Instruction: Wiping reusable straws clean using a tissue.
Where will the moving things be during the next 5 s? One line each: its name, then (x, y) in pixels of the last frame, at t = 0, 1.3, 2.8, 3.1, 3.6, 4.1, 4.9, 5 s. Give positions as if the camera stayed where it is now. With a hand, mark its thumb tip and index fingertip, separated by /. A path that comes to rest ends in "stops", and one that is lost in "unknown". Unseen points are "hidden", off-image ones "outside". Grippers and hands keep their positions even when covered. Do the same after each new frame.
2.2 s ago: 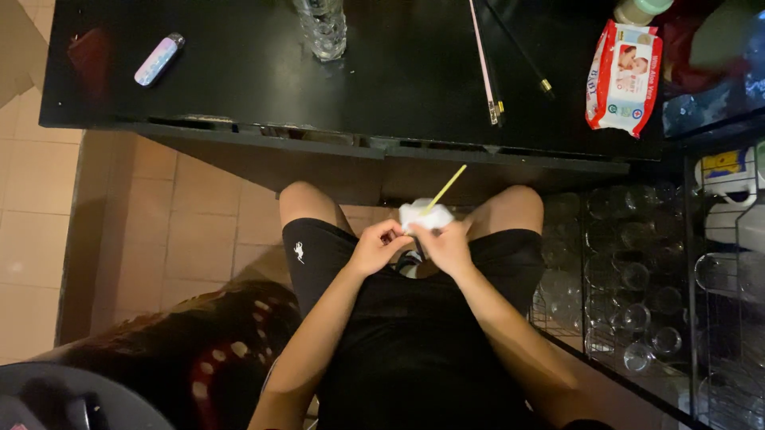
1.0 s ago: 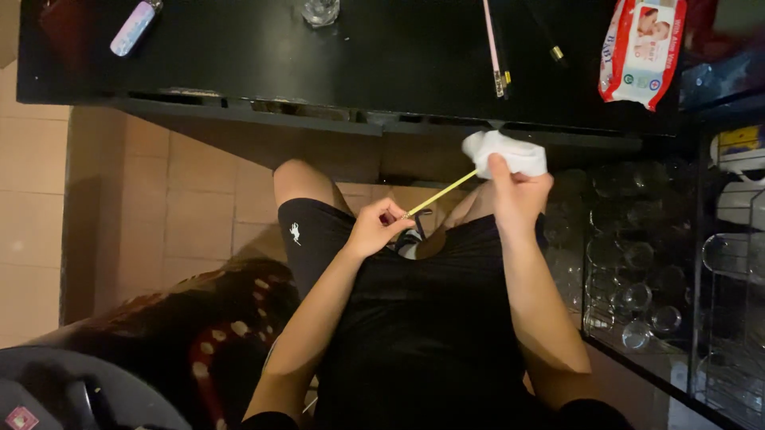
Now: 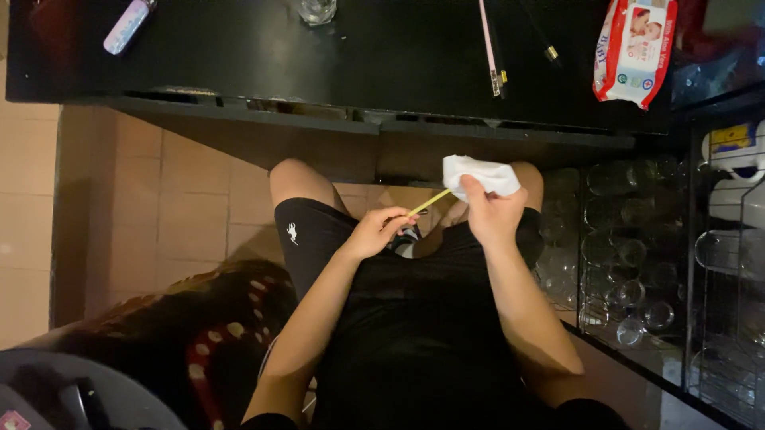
yellow chopstick-like straw: (449, 190) (434, 181) (422, 184) (446, 170) (457, 187) (447, 179) (420, 184) (404, 186)
white tissue: (479, 177) (420, 207) (423, 200) (428, 200) (517, 163) (414, 197) (423, 191) (414, 203)
left hand: (407, 219)/(416, 217) (410, 226)/(399, 224) (405, 220)/(411, 224) (408, 223)/(410, 220) (401, 213)/(409, 222) (386, 203)/(390, 223) (403, 217)/(408, 217) (401, 218)/(407, 216)
right hand: (468, 176)/(470, 167) (410, 216)/(411, 206) (410, 210)/(412, 201) (418, 205)/(417, 203) (516, 156)/(512, 151) (408, 206)/(410, 198) (408, 199)/(411, 188) (401, 212)/(402, 202)

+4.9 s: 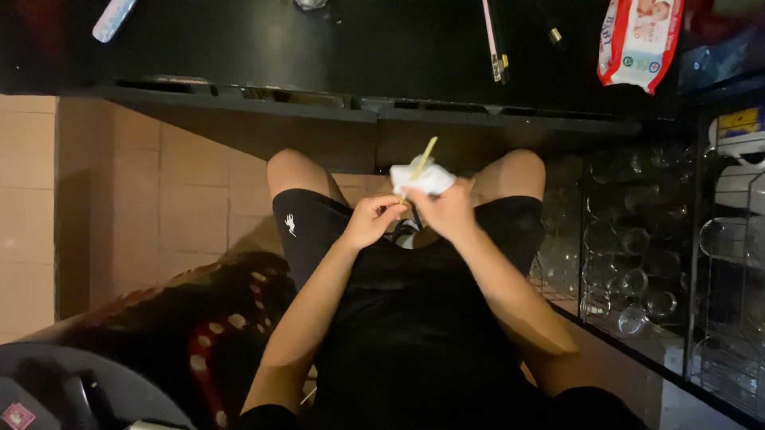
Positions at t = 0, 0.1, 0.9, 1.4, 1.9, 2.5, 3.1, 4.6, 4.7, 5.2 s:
yellow chopstick-like straw: (418, 171) (403, 173) (416, 161) (429, 167) (447, 59) (463, 22) stops
white tissue: (422, 178) (413, 191) (416, 187) (548, 141) (445, 197) (440, 196) (438, 197) (457, 185) (485, 167) (425, 186)
black chopstick-like straw: hidden hidden hidden hidden hidden hidden hidden (458, 185) (460, 187) (420, 191)
left hand: (402, 206)/(407, 205) (400, 207)/(406, 205) (400, 207)/(407, 211) (399, 208)/(405, 213) (437, 126)/(438, 141) outside outside (421, 226)/(424, 223) (420, 227)/(421, 222) (411, 215)/(406, 209)
right hand: (407, 187)/(410, 176) (400, 201)/(401, 190) (407, 195)/(409, 186) (541, 150)/(553, 133) (443, 192)/(437, 187) (442, 191)/(431, 184) (442, 190)/(430, 188) (464, 173)/(453, 164) (486, 160)/(478, 151) (418, 189)/(413, 183)

